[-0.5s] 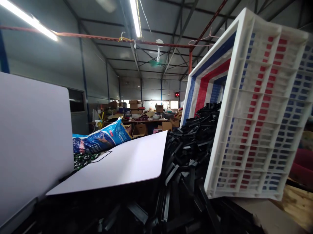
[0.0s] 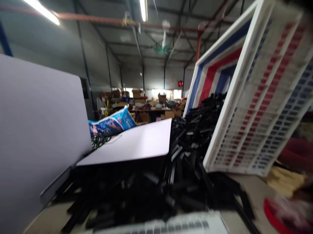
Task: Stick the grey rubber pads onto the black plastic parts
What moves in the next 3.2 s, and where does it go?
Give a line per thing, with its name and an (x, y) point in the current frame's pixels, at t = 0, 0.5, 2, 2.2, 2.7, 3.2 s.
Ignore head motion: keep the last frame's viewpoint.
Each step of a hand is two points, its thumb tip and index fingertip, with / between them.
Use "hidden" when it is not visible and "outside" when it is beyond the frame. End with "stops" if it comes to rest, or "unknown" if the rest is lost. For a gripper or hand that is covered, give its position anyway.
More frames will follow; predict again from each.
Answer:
white sheet of grey rubber pads: (164, 227) (164, 227) outside outside outside outside

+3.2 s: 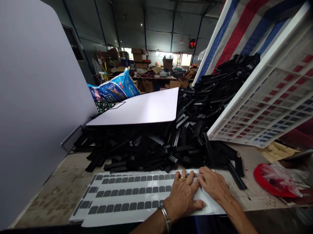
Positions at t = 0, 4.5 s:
white sheet of grey rubber pads: (148, 196) (159, 201)
left hand: (209, 209)/(201, 177) (164, 224)/(167, 233)
right hand: (200, 174)/(200, 177) (210, 219)/(201, 209)

